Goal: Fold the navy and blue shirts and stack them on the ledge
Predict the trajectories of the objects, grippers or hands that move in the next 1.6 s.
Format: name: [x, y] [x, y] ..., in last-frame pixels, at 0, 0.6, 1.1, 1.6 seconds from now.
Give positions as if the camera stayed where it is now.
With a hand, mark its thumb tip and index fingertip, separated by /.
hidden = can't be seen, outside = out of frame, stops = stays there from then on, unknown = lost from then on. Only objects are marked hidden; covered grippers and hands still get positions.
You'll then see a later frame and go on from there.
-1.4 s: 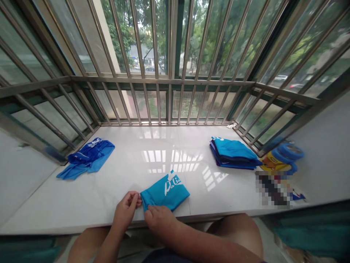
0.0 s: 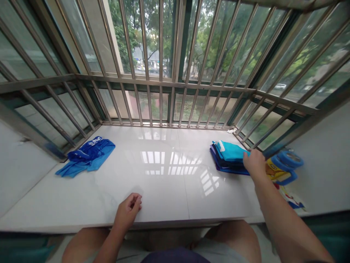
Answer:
navy and blue shirt with white print: [89, 156] [89, 156] [151, 186] [171, 199]
left hand: [142, 196]/[141, 201] [108, 166]/[100, 162] [171, 216]/[173, 204] [151, 199]/[156, 190]
right hand: [244, 152]/[246, 150] [192, 202]/[190, 195] [190, 202]/[186, 193] [185, 193]/[181, 194]

